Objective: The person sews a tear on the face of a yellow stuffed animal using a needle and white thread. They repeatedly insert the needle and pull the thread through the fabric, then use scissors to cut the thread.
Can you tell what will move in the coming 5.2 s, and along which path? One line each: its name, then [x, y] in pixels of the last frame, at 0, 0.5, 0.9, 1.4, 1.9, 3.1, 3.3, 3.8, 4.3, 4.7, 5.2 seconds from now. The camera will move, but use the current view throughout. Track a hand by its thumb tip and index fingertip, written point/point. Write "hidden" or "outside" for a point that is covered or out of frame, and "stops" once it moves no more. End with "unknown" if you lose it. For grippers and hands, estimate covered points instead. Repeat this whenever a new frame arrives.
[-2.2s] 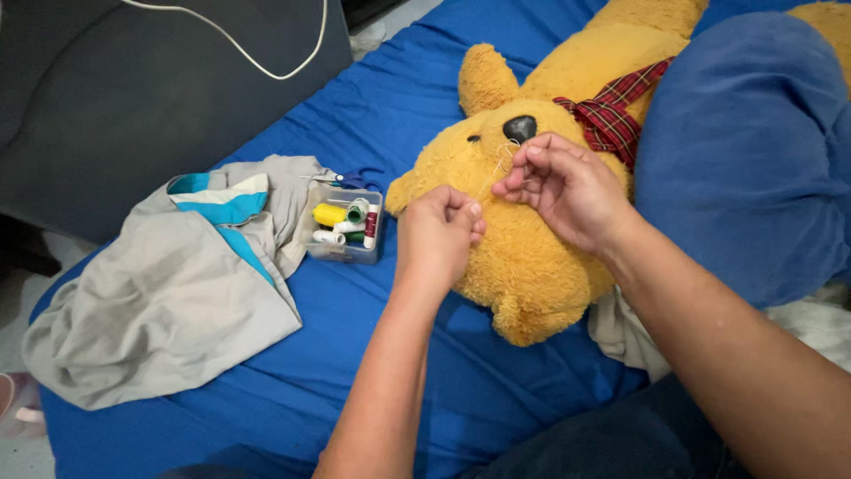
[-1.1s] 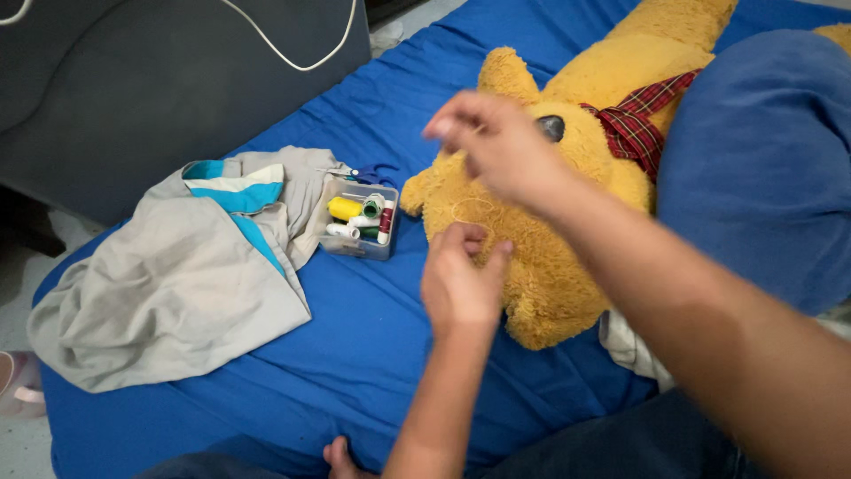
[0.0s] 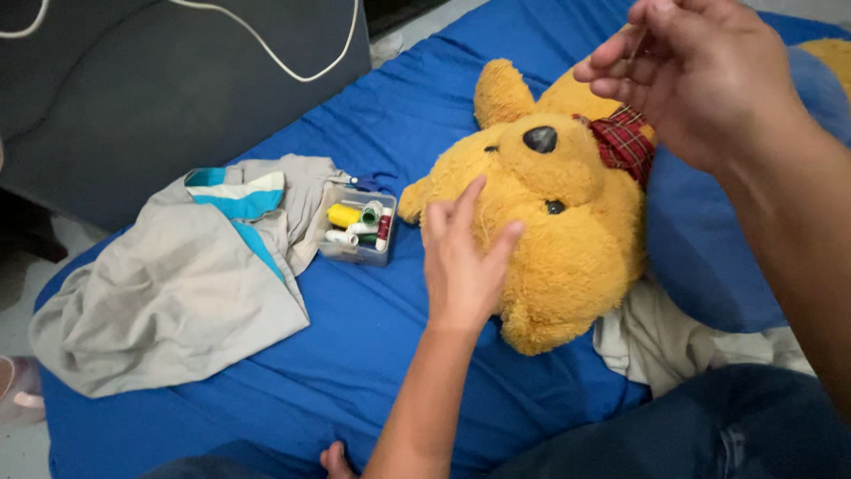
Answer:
sewing needle: [638, 40] outside outside outside hidden [528, 203] [511, 222] [504, 244] [500, 249] [495, 248] [488, 248]
white thread: [585, 120] [532, 113] [489, 206] [496, 174] [488, 195] [471, 237] [482, 230] [466, 228] [468, 229] [467, 229] [462, 224]
left hand: [519, 225]/[478, 173] [483, 107]/[486, 130] [475, 147]/[464, 131] [468, 237]/[465, 238] [359, 251]/[361, 240] [418, 218]/[412, 225] [483, 235]/[468, 242] [492, 256]/[478, 255] [486, 257]/[476, 258] stops
right hand: [659, 3]/[638, 23] outside outside [597, 17]/[586, 23] [403, 250]/[396, 265] [536, 201]/[532, 213] [531, 231]/[525, 245] [518, 239]/[514, 236] [515, 253]/[519, 247] [510, 254]/[514, 249] [493, 247]/[496, 240]

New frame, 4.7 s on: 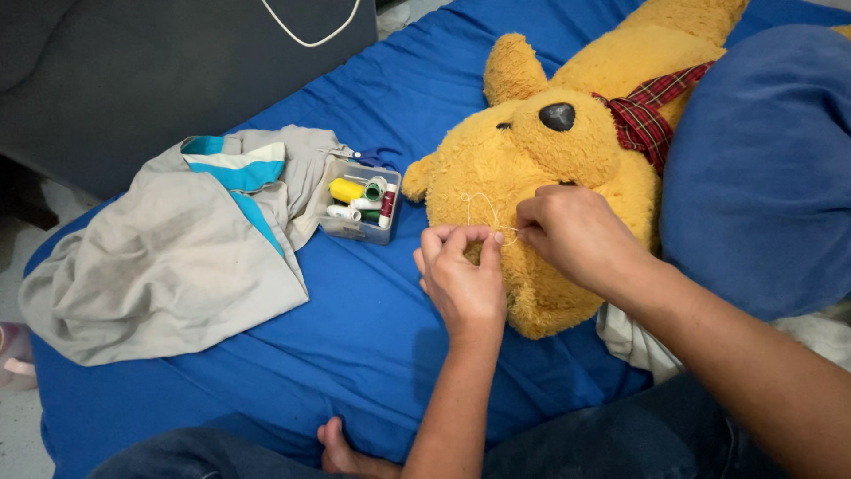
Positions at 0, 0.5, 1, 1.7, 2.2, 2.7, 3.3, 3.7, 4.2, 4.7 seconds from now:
sewing needle: [511, 229] [504, 228] [499, 217] [503, 220] [496, 212] [477, 224] [554, 102] [514, 184] [509, 200] [552, 114]
white thread: [483, 208] [478, 203] [478, 199] [479, 201] [475, 198] [473, 214] [503, 165] [505, 208] [481, 222] [495, 198]
left hand: [499, 238]/[488, 239] [499, 236]/[485, 237] [488, 217]/[484, 221] [488, 218]/[483, 220] [494, 217]/[490, 218] [473, 236]/[473, 223] [453, 174]/[453, 179] [493, 177]/[484, 186] [472, 186]/[464, 194] [477, 192]/[471, 199]
right hand: [526, 236]/[531, 231] [510, 228]/[513, 221] [505, 222]/[513, 222] [516, 234]/[527, 227] [510, 207]/[507, 187] [482, 204]/[482, 203] [570, 91]/[553, 102] [534, 187]/[520, 183] [517, 192]/[511, 194] [554, 110]/[549, 115]

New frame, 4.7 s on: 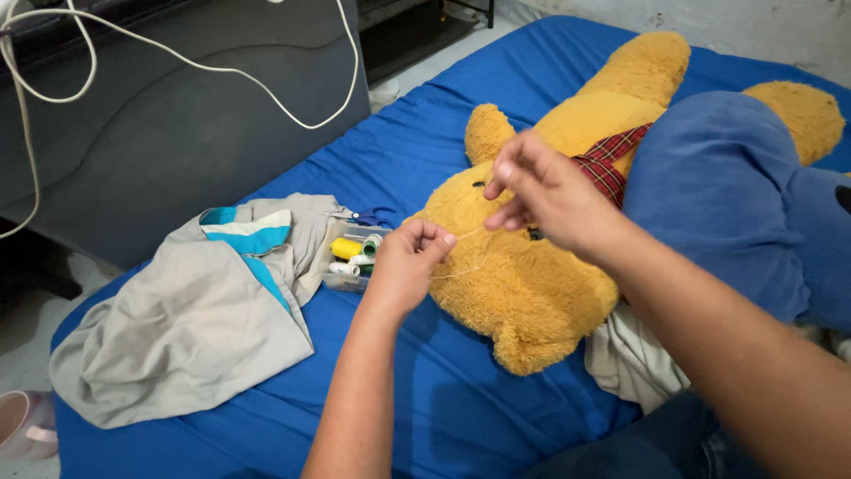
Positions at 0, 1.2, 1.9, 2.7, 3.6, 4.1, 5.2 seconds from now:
sewing needle: [503, 170] [591, 42] [522, 209] [546, 156] [477, 256] [480, 259] [468, 255]
white thread: [465, 242] [486, 195] [498, 219] [492, 220] [467, 243] [467, 247] [469, 239]
left hand: [451, 237]/[447, 243] [456, 218]/[455, 227] [486, 188]/[489, 198] [469, 268]/[448, 265] [464, 268]/[459, 270] [462, 266]/[456, 266] [460, 257]/[461, 256]
right hand: [504, 167]/[501, 171] [592, 37]/[591, 47] [522, 200]/[519, 210] [554, 151]/[550, 147] [494, 256]/[494, 252] [495, 261]/[493, 257] [478, 257]/[479, 252]

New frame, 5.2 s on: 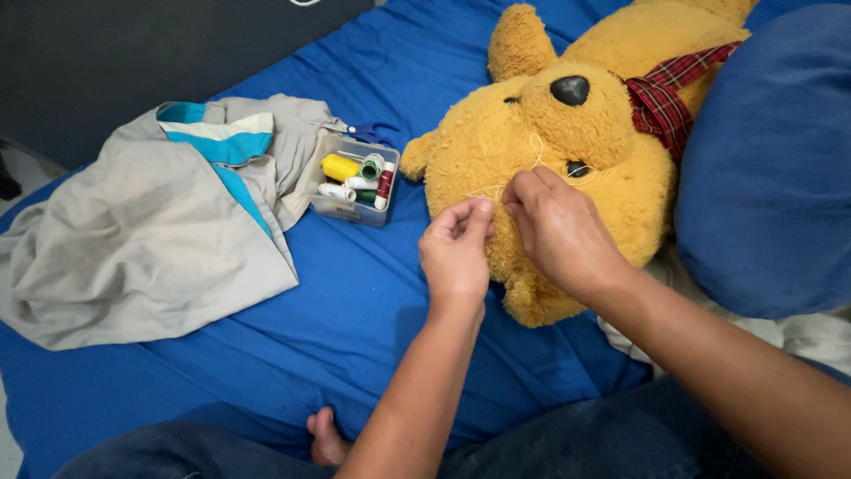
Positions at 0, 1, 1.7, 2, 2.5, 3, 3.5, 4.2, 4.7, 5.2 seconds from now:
sewing needle: [501, 204] [499, 196] [502, 200] [501, 198] [489, 196] [484, 176] [510, 167] [550, 153] [572, 152] [578, 154]
white thread: [505, 184] [520, 174] [500, 198] [495, 197] [533, 165] [500, 209] [592, 106] [531, 112] [539, 168] [548, 175]
left hand: [486, 204]/[486, 203] [474, 189]/[477, 207] [441, 226]/[447, 207] [457, 202]/[467, 201] [480, 197]/[480, 200] [483, 154]/[468, 149] [512, 198]/[512, 185] [532, 115]/[537, 109] [522, 186]/[513, 201] [532, 175]/[528, 200]
right hand: [514, 206]/[515, 201] [518, 216]/[516, 201] [522, 224]/[520, 208] [518, 219]/[518, 206] [500, 208]/[503, 192] [495, 179]/[492, 168] outside [562, 150]/[554, 159] [590, 137]/[585, 142] [600, 146]/[592, 152]

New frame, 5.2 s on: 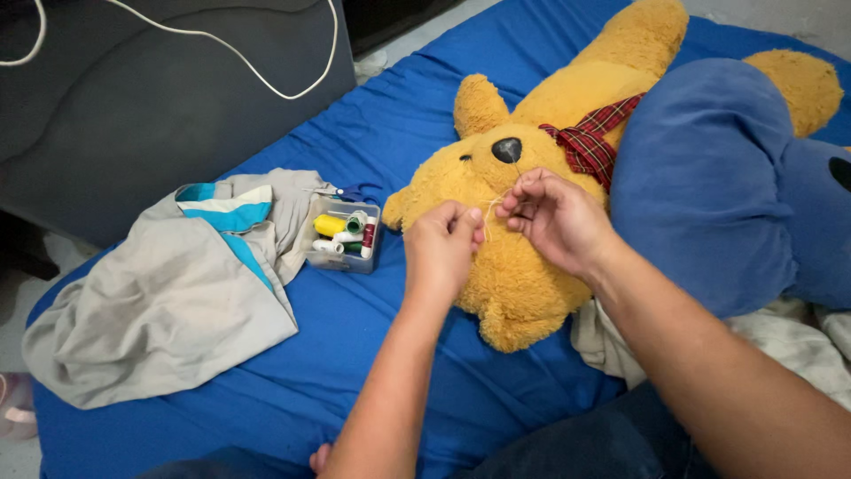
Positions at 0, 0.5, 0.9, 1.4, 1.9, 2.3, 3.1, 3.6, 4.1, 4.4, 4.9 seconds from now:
sewing needle: [513, 190] [494, 208] [478, 223] [457, 242] [507, 173] [515, 169] [476, 243] [470, 243] [466, 241] [457, 245] [445, 237]
white thread: [491, 210] [543, 229] [502, 233] [434, 253] [490, 244] [419, 221] [434, 214] [430, 217] [425, 214] [416, 216] [407, 213]
left hand: [477, 211]/[477, 232] [510, 279]/[513, 238] [465, 262]/[465, 252] [393, 240]/[392, 246] [465, 230]/[459, 221] [389, 198]/[378, 187] [458, 253]/[448, 256] [452, 254]/[447, 255] [453, 252]/[447, 252] [455, 252]/[450, 256] [443, 240]/[447, 237]
right hand: [531, 183]/[524, 188] [484, 49]/[484, 51] [336, 212]/[335, 219] [466, 238]/[465, 245] [517, 168]/[514, 173] [523, 162]/[518, 168] [494, 242]/[494, 239] [487, 245]/[488, 241] [479, 240]/[481, 236] [462, 245]/[469, 235] [458, 242]/[454, 231]

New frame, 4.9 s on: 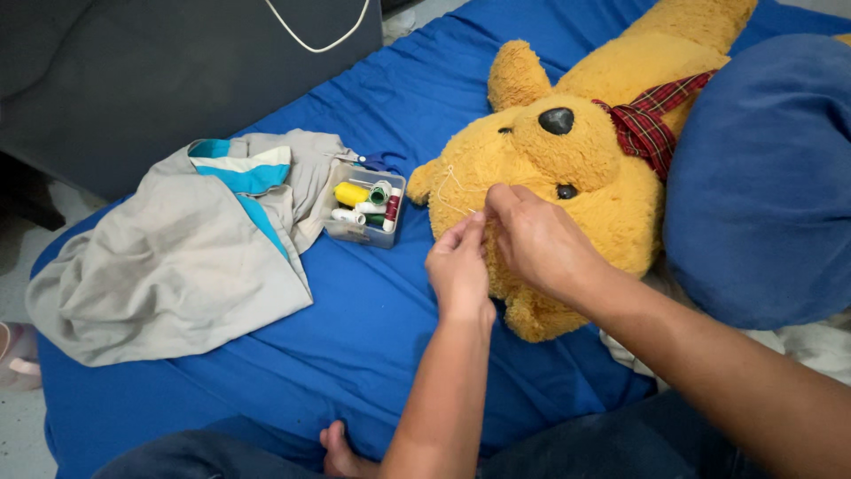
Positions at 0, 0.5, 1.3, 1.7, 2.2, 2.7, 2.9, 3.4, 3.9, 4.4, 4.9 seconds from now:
sewing needle: [483, 216] [478, 200] [467, 143] [523, 123] [532, 114] [511, 163] [495, 159] [466, 66] outside hidden hidden
white thread: [447, 186] [446, 181] [485, 217] [488, 220] [486, 200] [490, 218] [496, 216] [507, 204] [524, 150] [544, 168] hidden
left hand: [479, 218]/[482, 215] [461, 205]/[461, 209] [472, 210]/[469, 181] [469, 197]/[466, 202] [457, 162]/[465, 159] [486, 219]/[473, 202] [515, 246]/[479, 204] [517, 250]/[484, 208] [472, 205]/[459, 174] [482, 205]/[478, 181] [497, 217]/[493, 199]
right hand: [501, 222]/[498, 209] [485, 202]/[482, 195] [470, 149]/[470, 148] [528, 121]/[521, 127] [536, 107]/[526, 113] [515, 163]/[508, 179] [499, 159]/[494, 181] [478, 88]/[478, 116] outside/[648, 17] outside unknown

